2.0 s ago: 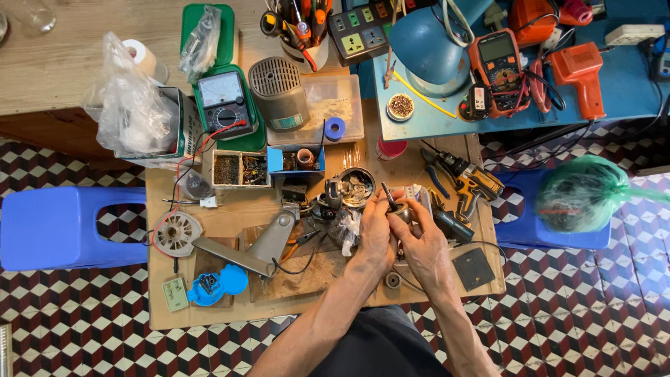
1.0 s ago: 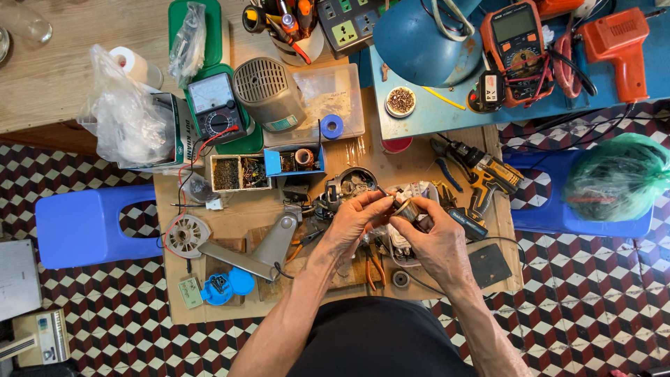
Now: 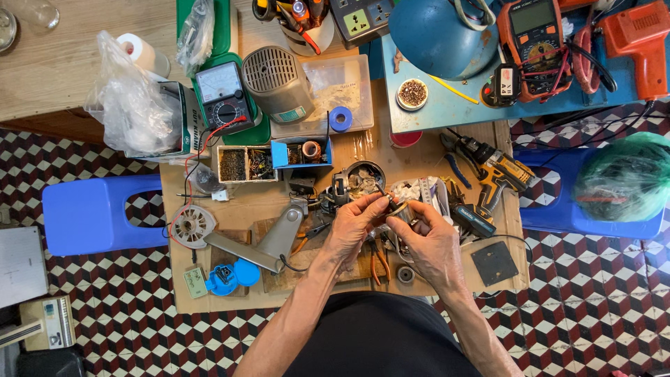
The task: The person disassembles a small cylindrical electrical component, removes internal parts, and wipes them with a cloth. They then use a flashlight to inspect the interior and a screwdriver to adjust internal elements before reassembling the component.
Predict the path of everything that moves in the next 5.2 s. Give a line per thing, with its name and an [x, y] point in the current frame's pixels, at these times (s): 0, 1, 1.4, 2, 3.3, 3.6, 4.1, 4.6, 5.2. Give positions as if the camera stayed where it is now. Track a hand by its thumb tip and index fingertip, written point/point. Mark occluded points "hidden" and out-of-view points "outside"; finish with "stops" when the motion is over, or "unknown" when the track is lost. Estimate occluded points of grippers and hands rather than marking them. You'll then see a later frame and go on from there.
metal motor rotor with long shaft: [399, 213] [399, 212] [398, 212] [390, 208] [382, 212] [383, 212] [382, 212] [396, 223] [397, 225]
left hand: [381, 201]/[392, 196] [382, 201]/[390, 196] [377, 200]/[385, 197] [369, 199]/[377, 195] [367, 197]/[379, 195] [366, 197]/[378, 196] [366, 197]/[378, 195] [380, 207]/[393, 204] [383, 212]/[392, 207]
right hand: [392, 223]/[404, 206] [393, 222]/[403, 206] [409, 235]/[415, 214] [426, 249]/[421, 243] [405, 259]/[402, 251] [405, 259]/[400, 251] [405, 258]/[400, 251] [382, 239]/[403, 218] [384, 237]/[398, 219]

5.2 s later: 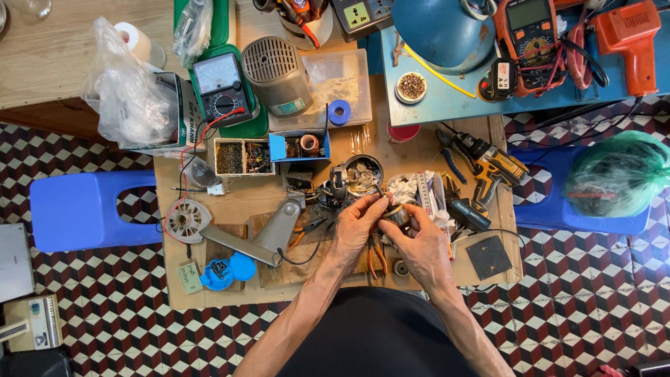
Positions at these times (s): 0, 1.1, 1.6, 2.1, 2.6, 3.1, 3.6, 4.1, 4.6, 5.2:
metal motor rotor with long shaft: [396, 215] [395, 215] [396, 215] [395, 216] [401, 208] [386, 209] [349, 194] [349, 200] [353, 200] [379, 209]
left hand: [381, 202]/[390, 198] [381, 204]/[390, 201] [382, 206]/[390, 201] [382, 205]/[392, 203] [400, 233]/[387, 194] [395, 226]/[385, 193] [346, 196]/[338, 187] [346, 198]/[342, 191] [351, 205]/[345, 191] [376, 214]/[375, 206]
right hand: [383, 226]/[396, 209] [383, 226]/[397, 210] [384, 227]/[397, 211] [384, 227]/[400, 213] [404, 211]/[397, 206] [404, 187]/[400, 188] [419, 225]/[418, 212] [424, 222]/[420, 213] [426, 217]/[418, 216] [406, 212]/[399, 208]

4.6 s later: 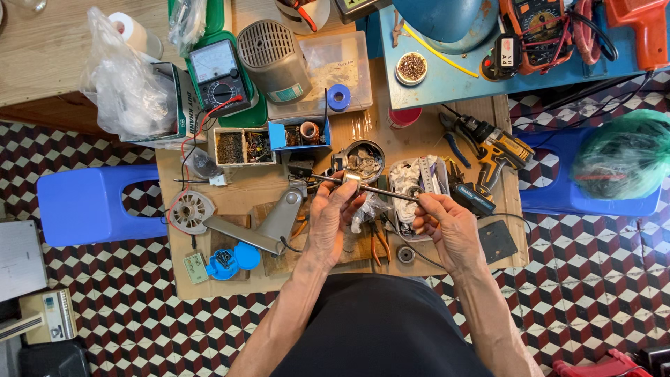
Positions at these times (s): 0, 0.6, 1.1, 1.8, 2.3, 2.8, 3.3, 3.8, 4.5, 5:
metal motor rotor with long shaft: [354, 184] [380, 192] [385, 206] [389, 212] [388, 214] [390, 215] [391, 214] [390, 217] [392, 219] [393, 208]
left hand: [351, 188]/[345, 175] [377, 197]/[376, 190] [391, 219]/[381, 200] [402, 220]/[385, 202] [403, 221]/[382, 205] [404, 223]/[384, 206] [405, 223]/[385, 207] [404, 224]/[387, 204] [406, 225]/[389, 208] [394, 211]/[387, 199]
right hand: [428, 199]/[420, 199] [408, 195]/[401, 192] [408, 199]/[396, 197] [413, 203]/[400, 198] [411, 207]/[402, 198] [412, 206]/[402, 201] [414, 208]/[405, 204] [417, 204]/[409, 198] [416, 206]/[409, 201] [406, 213]/[404, 200]

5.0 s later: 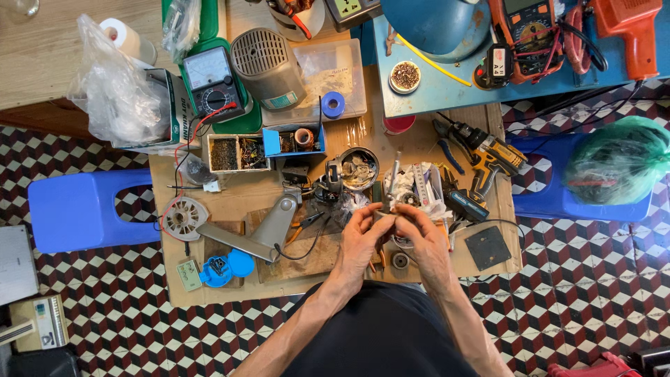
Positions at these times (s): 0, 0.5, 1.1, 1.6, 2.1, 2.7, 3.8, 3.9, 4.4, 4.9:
metal motor rotor with long shaft: [386, 216] [399, 221] [394, 221] stops
left hand: [388, 219]/[380, 207] [374, 209]/[381, 208] [371, 213]/[381, 211] [372, 211]/[382, 212] [374, 210]/[384, 209] [371, 210]/[381, 208] [371, 210]/[384, 209] [370, 211]/[384, 210] [373, 212]/[382, 208] [366, 209]/[381, 206]
right hand: [400, 222]/[397, 208] [385, 232]/[406, 203] [380, 234]/[402, 209] stops

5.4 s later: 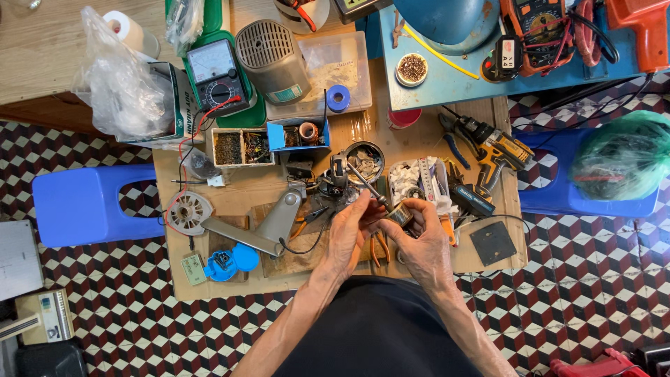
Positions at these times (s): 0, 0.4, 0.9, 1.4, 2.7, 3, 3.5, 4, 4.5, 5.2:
left hand: [362, 197]/[378, 202] [333, 191]/[351, 192] [337, 190]/[364, 186] [336, 193]/[362, 190] [377, 201]/[385, 197] [379, 204]/[383, 201] [379, 205]/[384, 202] [379, 208]/[386, 204] [380, 209]/[387, 205] [367, 200]/[374, 195]

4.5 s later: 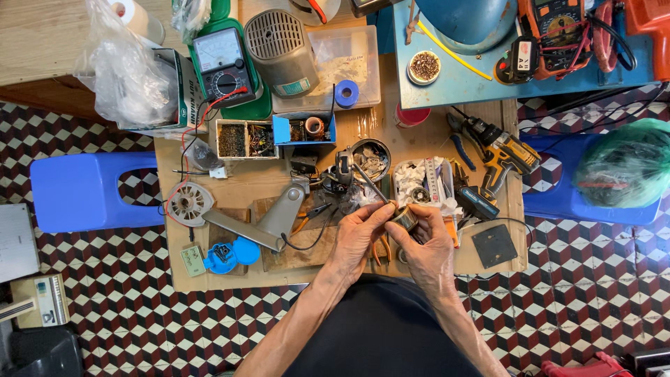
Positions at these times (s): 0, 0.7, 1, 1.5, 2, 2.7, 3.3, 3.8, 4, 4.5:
metal motor rotor with long shaft: [404, 218] [403, 218] [402, 221] [401, 220] [399, 224] [398, 214] [398, 208] [390, 216] [388, 226] [435, 262]
left hand: [386, 210]/[393, 206] [374, 200]/[380, 195] [376, 201]/[382, 198] [377, 201]/[383, 197] [376, 203]/[382, 200] [381, 192]/[391, 196] [379, 187]/[388, 188] [374, 192]/[374, 193] [365, 197]/[364, 198] [332, 180]/[338, 179]
right hand: [392, 228]/[405, 210] [389, 228]/[404, 206] [387, 230]/[393, 206] [391, 226]/[398, 204] [387, 233]/[394, 206] [391, 222]/[397, 199] [392, 215]/[399, 191] [381, 223]/[390, 197] [376, 236]/[388, 208] [444, 259]/[429, 248]

